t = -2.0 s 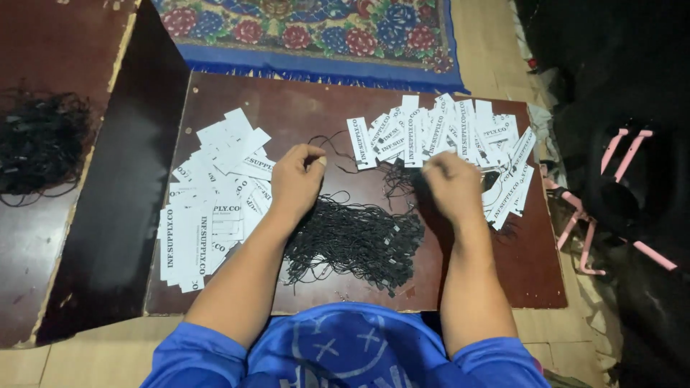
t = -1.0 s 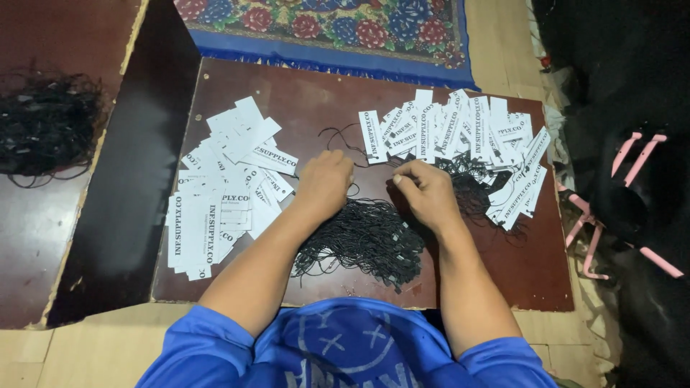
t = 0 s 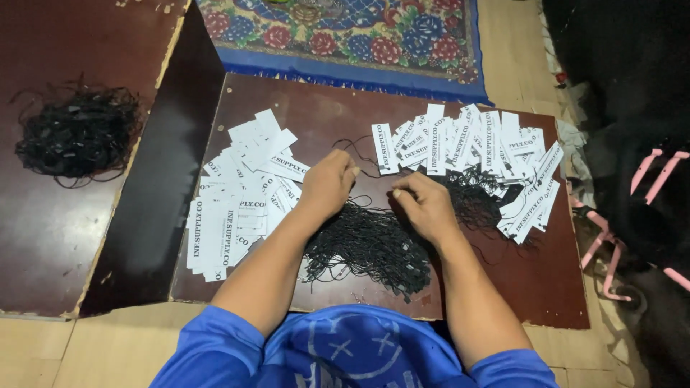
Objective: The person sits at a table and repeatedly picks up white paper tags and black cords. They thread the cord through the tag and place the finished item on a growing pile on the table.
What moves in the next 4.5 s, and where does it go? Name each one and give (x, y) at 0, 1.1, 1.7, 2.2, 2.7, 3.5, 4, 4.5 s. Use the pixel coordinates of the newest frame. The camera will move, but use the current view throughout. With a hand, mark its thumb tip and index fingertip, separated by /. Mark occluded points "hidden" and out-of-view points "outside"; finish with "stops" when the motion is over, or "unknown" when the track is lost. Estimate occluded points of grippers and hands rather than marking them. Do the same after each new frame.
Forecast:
black cord: hidden hidden hidden (362, 198) (366, 201) (361, 198) (364, 199) (379, 190)
left hand: (356, 171)/(350, 171) (359, 202)/(359, 192) (356, 175)/(358, 169) (349, 171)/(350, 167) (351, 175)/(353, 170) (350, 174)/(353, 169) (354, 172)/(356, 167) (374, 201)/(379, 191)
right hand: (397, 191)/(392, 187) (384, 202)/(389, 197) (390, 195)/(397, 197) (369, 205)/(375, 200) (377, 195)/(383, 193) (367, 202)/(372, 203) (369, 202)/(377, 194) (382, 184)/(383, 185)

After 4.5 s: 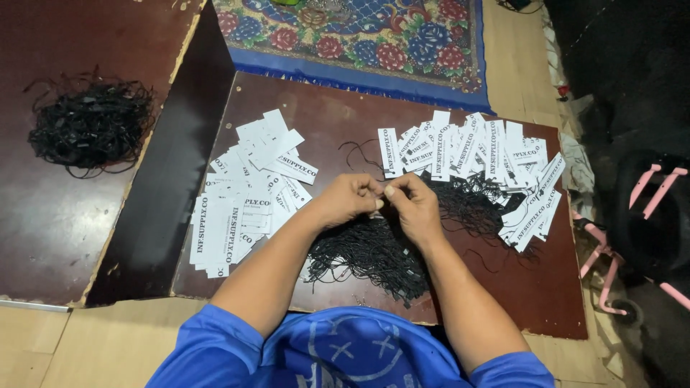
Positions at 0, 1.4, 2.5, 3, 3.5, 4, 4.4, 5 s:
black cord: (383, 194) (397, 180) (383, 197) stops
left hand: (378, 206)/(383, 195) (357, 172)/(357, 173) (387, 198)/(391, 181) (386, 198)/(393, 189) (380, 194)/(377, 198) (380, 196)/(378, 202) (381, 195)/(379, 202) (374, 191)/(373, 193)
right hand: (386, 188)/(387, 190) (445, 177)/(433, 184) (384, 207)/(386, 176) (379, 203)/(376, 203) (385, 202)/(385, 190) (383, 200)/(386, 202) stops

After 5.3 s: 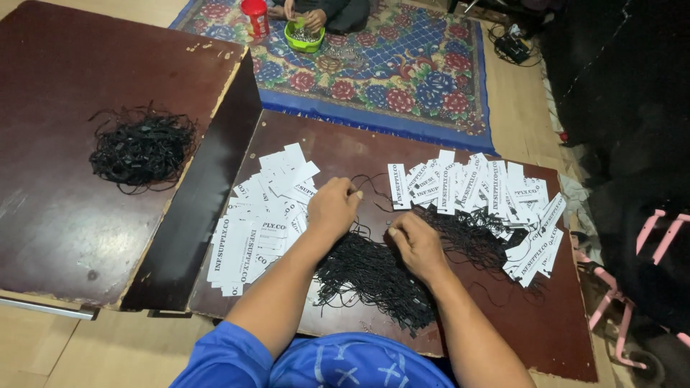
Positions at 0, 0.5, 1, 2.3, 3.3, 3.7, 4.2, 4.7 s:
white paper tag: (296, 178) (296, 178) (283, 175) (323, 176) (351, 205) (366, 208) (377, 217) (388, 220)
left hand: (358, 197)/(354, 195) (301, 180)/(287, 174) (292, 181)/(284, 175) (338, 178)/(341, 173) (359, 189)/(371, 179) (375, 201)/(385, 194) (379, 211)/(382, 196) (380, 205)/(392, 207)

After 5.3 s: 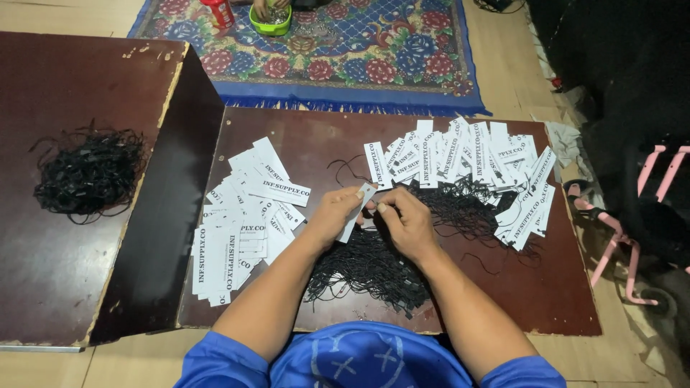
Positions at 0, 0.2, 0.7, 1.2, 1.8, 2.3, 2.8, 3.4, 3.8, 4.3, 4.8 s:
white paper tag: (356, 212) (355, 214) (361, 201) (368, 212) (367, 219) (377, 232) (376, 234) (360, 231) (356, 228) (364, 197) (365, 195)
black cord: (376, 207) (376, 206) (378, 208) (384, 202) (385, 202) (377, 205) (377, 206) (374, 210) (371, 210) (372, 219) (370, 221)
left hand: (367, 195)/(376, 192) (361, 192)/(370, 195) (375, 215)/(364, 192) (371, 211)/(377, 191) (378, 217)/(381, 196) (372, 207)/(375, 206) (371, 205)/(373, 208) (370, 208)/(373, 212) (370, 200)/(371, 212) (368, 201)/(374, 202) (355, 187)/(354, 189)
right hand: (379, 202)/(377, 208) (380, 204)/(380, 209) (381, 203)/(380, 209) (388, 199)/(386, 204) (389, 198)/(388, 202) (377, 208)/(379, 212) (377, 208)/(379, 211) (375, 209)/(378, 214) (370, 216)/(367, 201) (376, 210)/(383, 210) (375, 210)/(382, 212)

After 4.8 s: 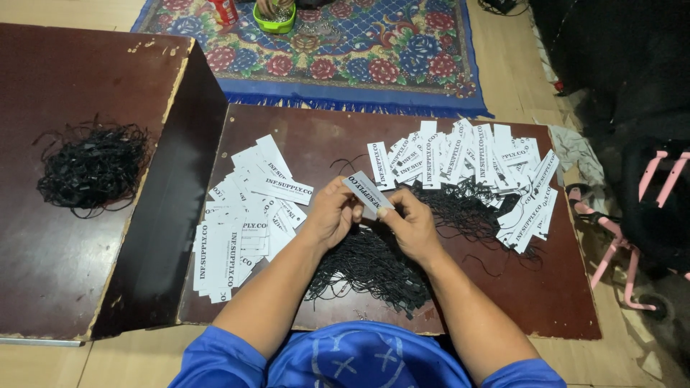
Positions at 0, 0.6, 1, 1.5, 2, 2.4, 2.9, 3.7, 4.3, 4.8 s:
white paper tag: (368, 194) (377, 185) (380, 185) (381, 179) (422, 155) (471, 141) (466, 145) (466, 157) stops
black cord: (372, 220) (379, 214) (376, 214) (380, 213) (387, 195) (439, 212) (453, 198) (471, 198) (471, 198) hidden
black cord: hidden hidden hidden hidden hidden hidden hidden (410, 232) (409, 233) (402, 217)
left hand: (358, 186)/(357, 187) (375, 208)/(371, 206) (357, 190)/(352, 193) (373, 207)/(370, 207) (357, 193)/(355, 199) (346, 185)/(346, 182) (340, 180)/(341, 178) (382, 232)/(383, 225) (383, 231)/(383, 223) (390, 228)/(396, 202)
right hand: (378, 209)/(384, 211) (387, 204)/(390, 205) (390, 203)/(392, 205) (393, 201)/(394, 202) (423, 184)/(421, 185) (472, 173)/(481, 165) (468, 171)/(466, 166) (430, 226)/(429, 221) (433, 229)/(434, 230) (418, 217)/(411, 213)

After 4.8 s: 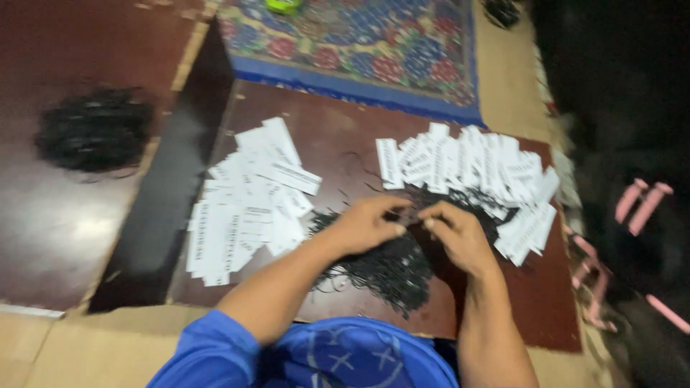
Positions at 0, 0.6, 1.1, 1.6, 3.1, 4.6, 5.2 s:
black cord: (413, 221) (403, 234) (430, 223) (409, 222) (385, 209) (381, 206) (382, 204)
left hand: (400, 230)/(408, 205) (409, 249)/(416, 220) (404, 227)/(403, 230) (389, 222)/(390, 219) (386, 202)/(382, 200) (384, 192)/(367, 203) (296, 183)/(289, 174)
right hand: (429, 222)/(421, 218) (408, 234)/(403, 227) (462, 206)/(462, 204) (436, 223)/(429, 217) (387, 213)/(382, 215) (381, 207)/(381, 209) (385, 204)/(384, 203)

